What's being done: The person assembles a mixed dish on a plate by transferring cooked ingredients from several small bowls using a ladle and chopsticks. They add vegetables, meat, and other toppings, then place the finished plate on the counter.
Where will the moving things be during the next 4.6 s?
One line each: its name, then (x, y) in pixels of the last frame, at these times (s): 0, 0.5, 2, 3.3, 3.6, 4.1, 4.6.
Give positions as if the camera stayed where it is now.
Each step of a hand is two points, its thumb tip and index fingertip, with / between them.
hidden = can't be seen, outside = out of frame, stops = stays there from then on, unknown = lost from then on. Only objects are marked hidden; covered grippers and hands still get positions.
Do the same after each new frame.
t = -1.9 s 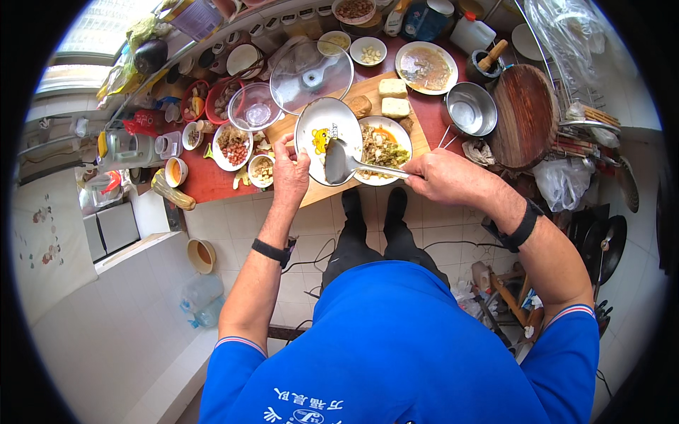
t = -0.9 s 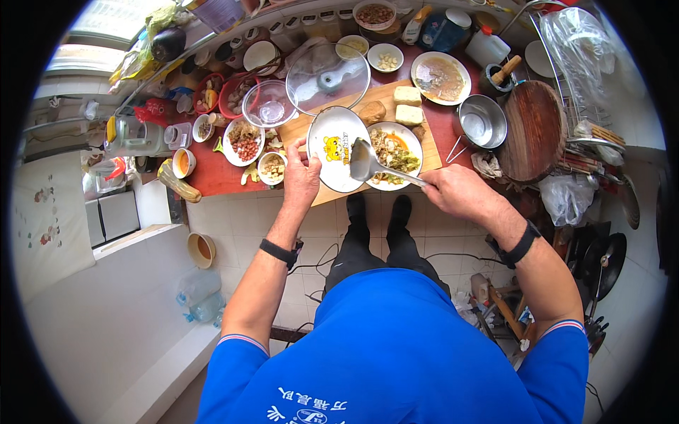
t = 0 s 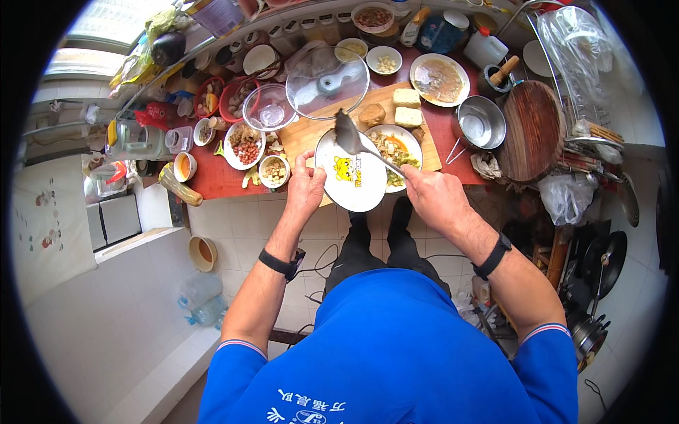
white plate with cartoon tiger print: (351, 170) (350, 182) (327, 160) (292, 203) (291, 202) (283, 213) (317, 218)
metal spatula with black handle: (377, 157) (383, 168) (404, 185) (412, 174) (404, 164) (387, 153) (391, 150)
left hand: (321, 168)/(313, 154) (321, 178)/(314, 162) (298, 165)/(287, 149) (261, 221)/(249, 213) (258, 218)/(248, 210) (252, 226)/(245, 217) (281, 233)/(275, 219)
right hand: (410, 182)/(413, 178) (412, 199)/(412, 192) (433, 211)/(430, 203) (441, 201)/(438, 192) (435, 187)/(424, 170) (426, 171)/(405, 154) (428, 156)/(421, 135)

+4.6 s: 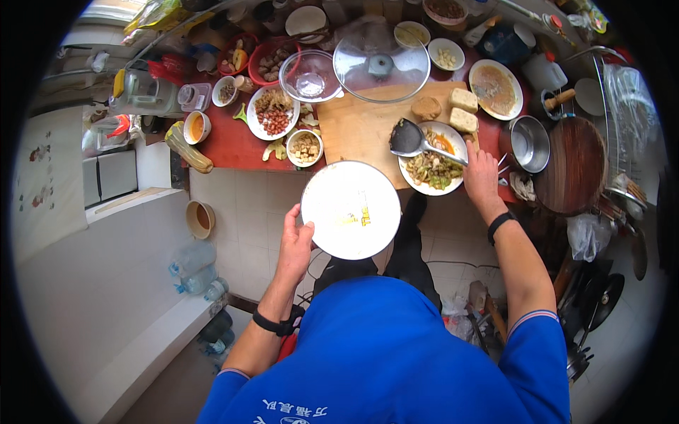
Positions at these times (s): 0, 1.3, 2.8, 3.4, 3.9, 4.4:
white plate with cartoon tiger print: (351, 210) (435, 248) (489, 396) (488, 385) (483, 375) (484, 376)
metal spatula with black handle: (435, 149) (456, 151) stops
left hand: (309, 222)/(301, 204) (399, 249)/(396, 221) (474, 380)/(477, 366) (464, 363)/(465, 351) (448, 355)/(447, 343) (467, 345)/(465, 333)
right hand: (471, 164)/(469, 142) (435, 306)/(441, 302) (479, 406)/(487, 403) (486, 389)/(494, 386) (483, 378)/(489, 376) (510, 393)/(515, 390)

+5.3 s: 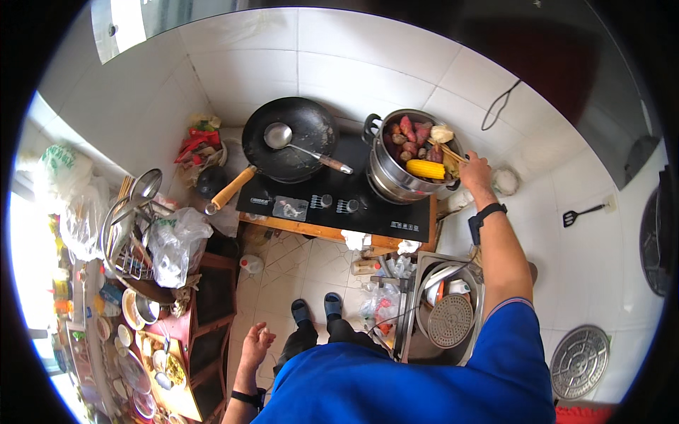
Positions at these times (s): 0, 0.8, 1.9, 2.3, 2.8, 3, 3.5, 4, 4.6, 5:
pair of wooden chopsticks: (455, 155) (475, 151) (173, 401) (178, 404) (187, 411) (186, 413) (184, 398) (181, 391) stops
left hand: (267, 329)/(265, 325) (286, 350)/(282, 345) (173, 396)/(176, 390) (173, 403)/(178, 398) (183, 405)/(189, 405) (181, 406)/(187, 407) (177, 390)/(180, 390) (178, 385)/(179, 384) (170, 382)/(172, 382) (180, 388)/(186, 389)
right hand: (464, 165)/(472, 156) (495, 163)/(502, 163) (171, 391)/(172, 390) (175, 369)/(158, 359) (180, 343)/(178, 340) (177, 353)/(173, 350) (189, 364)/(185, 360) (189, 361)/(180, 356) (193, 359)/(184, 355) (190, 363)/(187, 356)

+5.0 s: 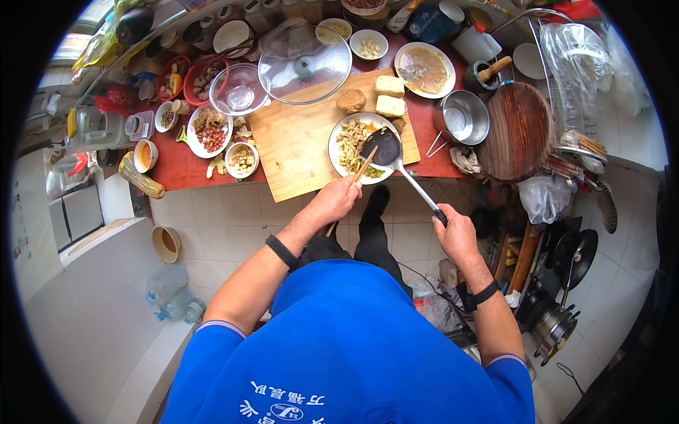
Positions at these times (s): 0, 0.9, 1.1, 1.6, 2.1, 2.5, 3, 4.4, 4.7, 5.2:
metal spatula with black handle: (410, 179) (407, 193) (408, 195) (411, 186) (412, 188) (408, 188) (402, 191) (410, 180) (429, 201) (462, 297)
pair of wooden chopsticks: (352, 187) (355, 179) (338, 167) (340, 178) (335, 174) (331, 170) (340, 166) (310, 201) (327, 190) (353, 224)
left hand: (358, 184)/(355, 191) (355, 182)/(348, 180) (343, 171)/(336, 172) (338, 187)/(334, 190) (340, 177)/(338, 182) (337, 172)/(334, 179) (339, 171)/(335, 176) (318, 201)/(313, 207) (328, 199)/(323, 205) (361, 227)/(352, 230)
right hand: (436, 219)/(439, 209) (430, 229)/(432, 221) (432, 232)/(435, 222) (454, 227)/(447, 205) (454, 230)/(448, 209) (451, 229)/(444, 209) (446, 229)/(440, 208) (423, 234)/(427, 217) (417, 255)/(418, 247) (433, 320)/(428, 320)

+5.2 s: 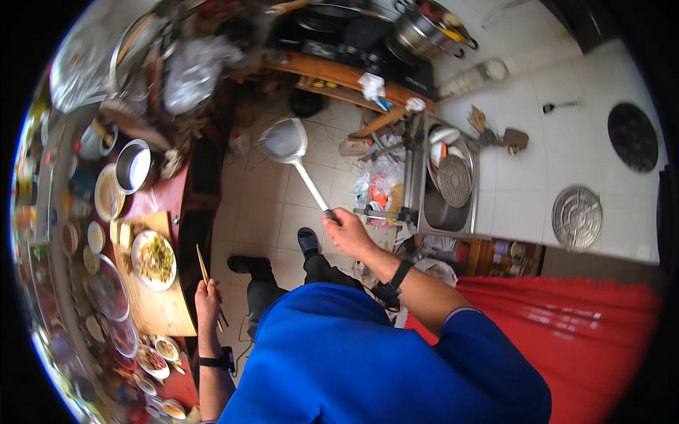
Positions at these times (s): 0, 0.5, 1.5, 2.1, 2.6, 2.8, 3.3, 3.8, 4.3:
metal spatula with black handle: (306, 177) (438, 190) hidden hidden hidden hidden hidden hidden hidden
pair of wooden chopsticks: (209, 285) (283, 258) (264, 274) (189, 277) (189, 330) (172, 355) (139, 348) (131, 350) (195, 400)
clear plastic bowl: (124, 337) (124, 337) (124, 337) (124, 337) (124, 337) (124, 337) (124, 337) (124, 339) (169, 385)
left hand: (212, 279)/(217, 286) (288, 256)/(290, 265) (271, 275)/(274, 280) (194, 279)/(200, 278) (191, 326)/(201, 330) (169, 348)/(178, 350) (138, 341)/(146, 344) (134, 344)/(140, 348) (187, 394)/(192, 392)
right hand: (324, 220)/(325, 224) (438, 195)/(431, 199) (435, 170)/(438, 174) (308, 182)/(305, 175) (205, 187)/(202, 181) (195, 194)/(193, 188) (211, 262)/(211, 252) (197, 267)/(196, 258) (185, 268)/(185, 259)

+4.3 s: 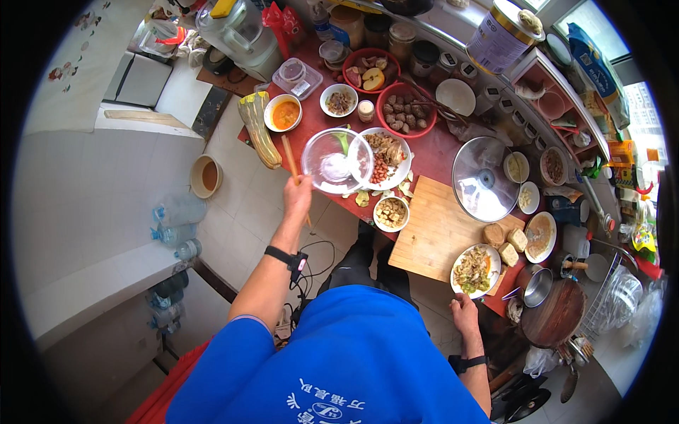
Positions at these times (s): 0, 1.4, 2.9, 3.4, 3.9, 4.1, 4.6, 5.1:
pair of wooden chopsticks: (296, 178) (320, 90) (417, 137) (389, 160) (404, 202) (416, 203) (431, 205) (434, 203)
clear plastic bowl: (337, 161) (316, 152) stops
small white bowl of dark chopped food: (338, 101) (338, 102) (427, 158) stops
left hand: (309, 174)/(308, 179) (322, 96)/(314, 97) (413, 144)/(409, 140) (391, 170)/(390, 165) (402, 212)/(406, 207) (417, 213)/(417, 208) (443, 201)/(435, 205) (443, 198)/(440, 204)
right hand: (454, 301)/(457, 296) (434, 314)/(438, 309) (427, 322)/(431, 317) (440, 307)/(443, 301) (451, 319)/(454, 314) (456, 323)/(459, 318) (491, 318)/(492, 313) (528, 235)/(530, 229)

